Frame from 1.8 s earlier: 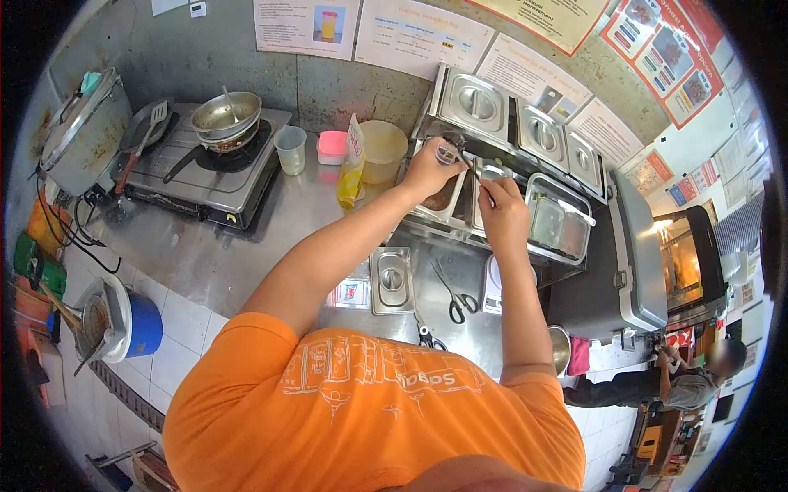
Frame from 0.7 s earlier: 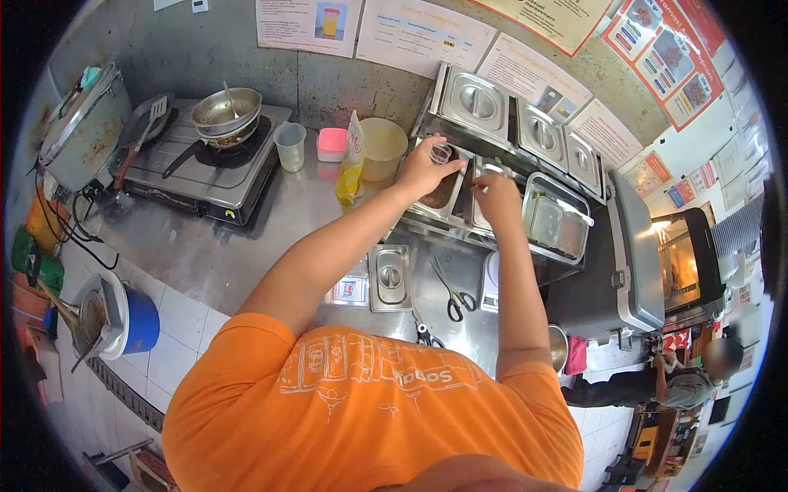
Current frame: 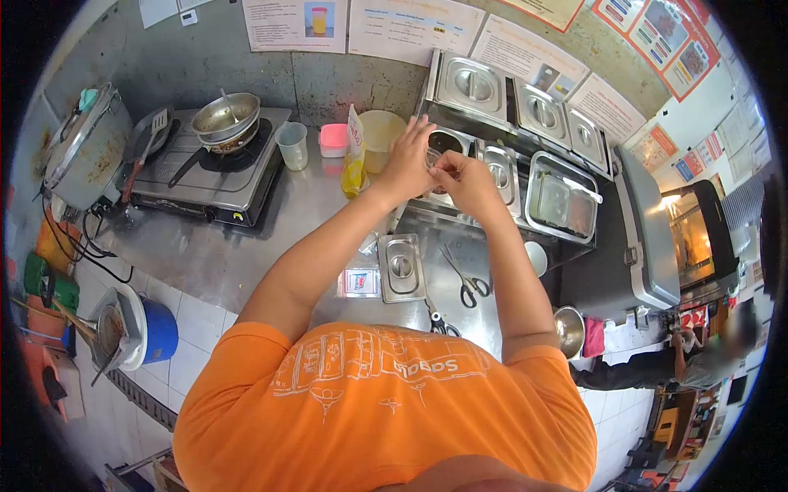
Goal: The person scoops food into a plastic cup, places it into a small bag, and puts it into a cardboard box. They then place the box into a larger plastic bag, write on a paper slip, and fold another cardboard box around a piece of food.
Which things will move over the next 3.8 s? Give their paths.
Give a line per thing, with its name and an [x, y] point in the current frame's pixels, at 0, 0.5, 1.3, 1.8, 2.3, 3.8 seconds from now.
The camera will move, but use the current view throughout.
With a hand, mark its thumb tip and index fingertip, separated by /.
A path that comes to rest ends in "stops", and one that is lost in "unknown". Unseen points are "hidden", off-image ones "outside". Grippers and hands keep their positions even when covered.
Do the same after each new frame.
small clear zip bag: [435, 165] [435, 185] [446, 190] [448, 169] [435, 186] [445, 213]
left hand: [440, 169]/[432, 127] [420, 196]/[436, 131] [416, 165]/[438, 135] [436, 152]/[439, 136] [447, 206]/[439, 164] [445, 225]/[450, 198]
right hand: [435, 173]/[438, 173] [445, 175]/[450, 175] [455, 174]/[458, 175] [472, 172]/[475, 170] [451, 198]/[454, 191] [444, 228]/[450, 195]

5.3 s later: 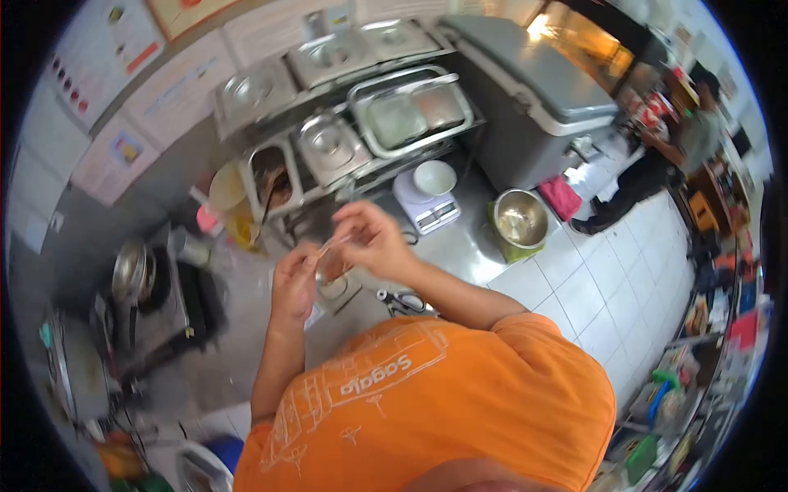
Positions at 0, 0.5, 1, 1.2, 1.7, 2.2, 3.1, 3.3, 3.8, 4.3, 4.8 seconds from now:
small clear zip bag: [330, 260] [375, 242] [376, 246] stops
small clear zip bag: hidden hidden hidden hidden [317, 296] [338, 306] [345, 247] [336, 266] [323, 274] [330, 289] [329, 284]
labelled pack of zip bags: [310, 314] [310, 314] [306, 307] [300, 309] [308, 317] [330, 315] [300, 301] [272, 321] stops
left hand: [311, 254]/[319, 252] [268, 293]/[268, 284] [312, 323]/[294, 295] [308, 320]/[294, 305] [323, 324]/[305, 305] [341, 324]/[323, 293] [315, 312]/[285, 285] [327, 298]/[321, 280] [313, 282]/[316, 286] [328, 290]/[326, 298] [332, 292]/[335, 300]
right hand: [340, 249]/[338, 217] [369, 243]/[367, 227] [364, 249]/[362, 241] [363, 263]/[361, 258] [323, 291]/[317, 292] [346, 304]/[343, 301] [357, 237]/[356, 236] [346, 252]/[341, 252] [339, 275]/[343, 268] [341, 293]/[341, 290] [340, 299]/[348, 302]

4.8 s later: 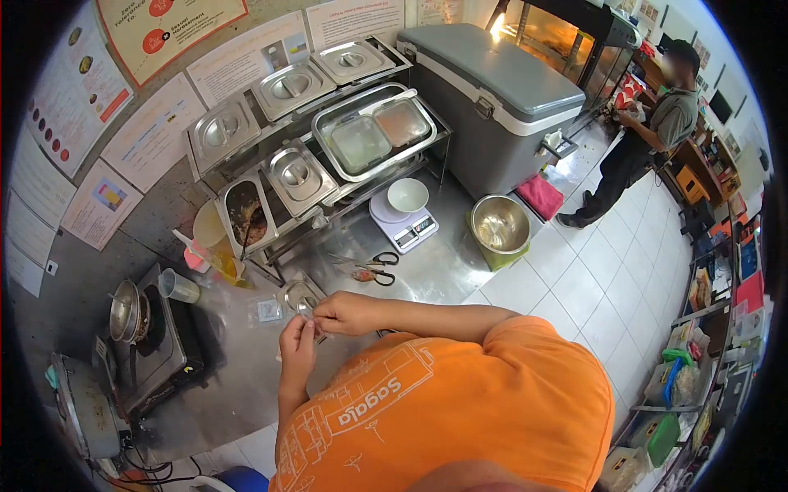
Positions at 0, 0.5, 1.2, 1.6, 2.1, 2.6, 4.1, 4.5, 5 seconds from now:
black serving spoon: [246, 230] [246, 230] [246, 230] [243, 235] [246, 206] [251, 208] [266, 222] [267, 217] [273, 209]
small clear zip bag: [307, 314] [307, 310] [289, 323] [264, 325] [256, 268] [264, 265] [266, 268] [264, 269] [231, 260]
left hand: [310, 321]/[315, 328] [309, 324]/[304, 331] [314, 334]/[286, 318] [287, 328]/[258, 314] [271, 273]/[250, 258] [279, 271]/[258, 262] [281, 275]/[261, 264] [281, 275]/[260, 266] [251, 260]/[227, 248]
right hand: [318, 327]/[328, 329] [328, 307]/[331, 306] [289, 315]/[283, 302] [236, 251]/[247, 244] [250, 204]/[250, 201] [252, 206]/[254, 202] [268, 215]/[267, 214] [265, 217]/[265, 215] [278, 211]/[279, 209]

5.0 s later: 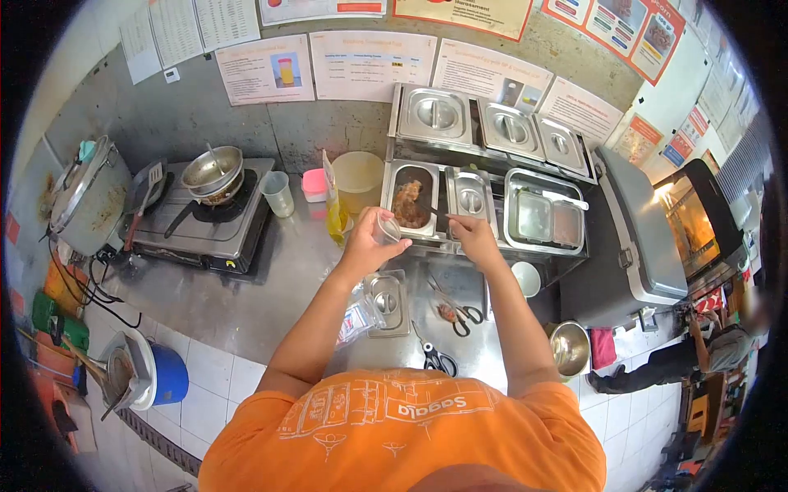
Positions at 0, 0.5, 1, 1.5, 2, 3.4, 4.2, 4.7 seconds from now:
black serving spoon: [437, 213] [448, 194] [443, 175] [437, 172] [433, 180] [443, 175] [406, 226] [406, 226]
small clear zip bag: [388, 229] [391, 195] [406, 178] [411, 176] [410, 176] [414, 178] [403, 189] [430, 219]
left hand: [407, 244]/[392, 216] [410, 205]/[393, 179] [425, 186]/[403, 165] [432, 181]/[409, 166] [428, 178]/[406, 165] [432, 180]/[412, 169] [420, 193]/[391, 186] [422, 201]/[428, 198]
right hand: [452, 223]/[449, 220] [466, 207]/[466, 201] [470, 192]/[467, 181] [464, 200]/[461, 187] [468, 210]/[457, 191] [485, 211]/[469, 192] [407, 199]/[415, 185] [435, 202]/[446, 179]

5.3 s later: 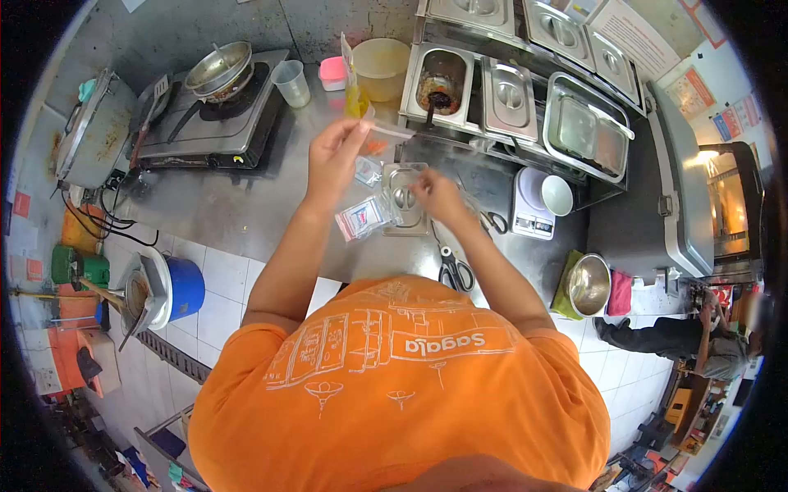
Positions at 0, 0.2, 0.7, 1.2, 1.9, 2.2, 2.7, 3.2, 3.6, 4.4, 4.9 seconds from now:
small clear zip bag: [468, 213] [468, 213] [468, 213] [468, 213] [527, 277] [598, 419] [634, 428] [617, 470] [682, 424] [711, 380] [731, 319]
small clear zip bag: [380, 138] [364, 175] [305, 184] [309, 189] [474, 277] [571, 395] [627, 399] [649, 446] [675, 419] [714, 356] [720, 295]
steel pan lid: [405, 198] [405, 197] [417, 150] [440, 70] [451, 75] [451, 75] hidden hidden hidden hidden hidden
left hand: [363, 128]/[370, 124] [345, 150]/[351, 151] [282, 157]/[285, 163] [289, 159]/[290, 163] [501, 269]/[500, 274] [616, 408]/[613, 412] [644, 417]/[648, 412] [658, 452]/[660, 451] [686, 420]/[685, 419] [722, 360]/[721, 359] [732, 303]/[730, 303]
right hand: [415, 187]/[420, 176] [406, 194]/[411, 188] [425, 156]/[438, 146] [442, 63]/[463, 63] [535, 287]/[538, 285] [600, 425]/[600, 424] [633, 435]/[634, 434] [619, 472]/[618, 473] [684, 423]/[682, 425] [711, 380]/[710, 381] [733, 319]/[731, 319]

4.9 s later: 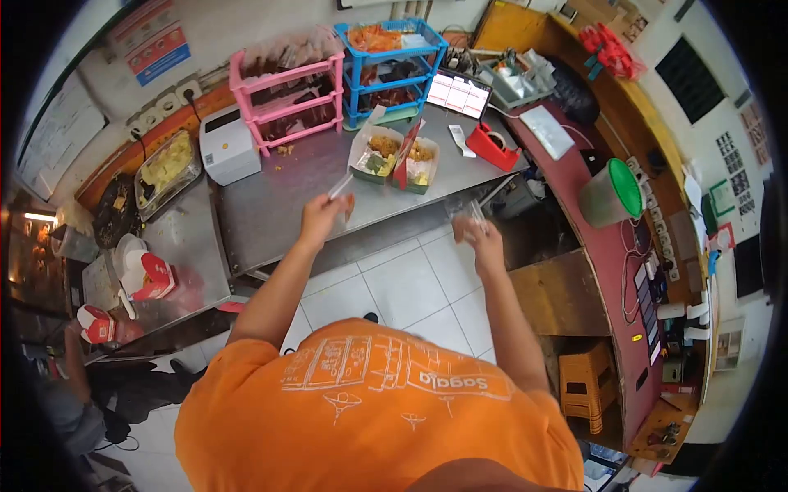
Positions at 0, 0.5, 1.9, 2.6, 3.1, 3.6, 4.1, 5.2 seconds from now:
small clear zip bag: [465, 224] [425, 146] hidden hidden hidden hidden hidden hidden
small clear zip bag: [342, 197] [376, 143] stops
red cardboard food box: [417, 162] [420, 156] [447, 174] [446, 173] [446, 170] [442, 158] [442, 154] [442, 148]
left hand: [343, 197]/[344, 202] [419, 158]/[404, 141] [454, 185]/[435, 159] [449, 185]/[440, 162] [458, 177]/[458, 162] [451, 166]/[452, 150] [454, 160]/[442, 142] [446, 153]/[447, 139]
right hand: [471, 220]/[468, 221] [432, 138]/[433, 127] [477, 175]/[464, 155] [476, 171]/[464, 159] [489, 161]/[484, 154] [523, 159]/[525, 161] [480, 143]/[478, 148] [467, 137]/[465, 133]

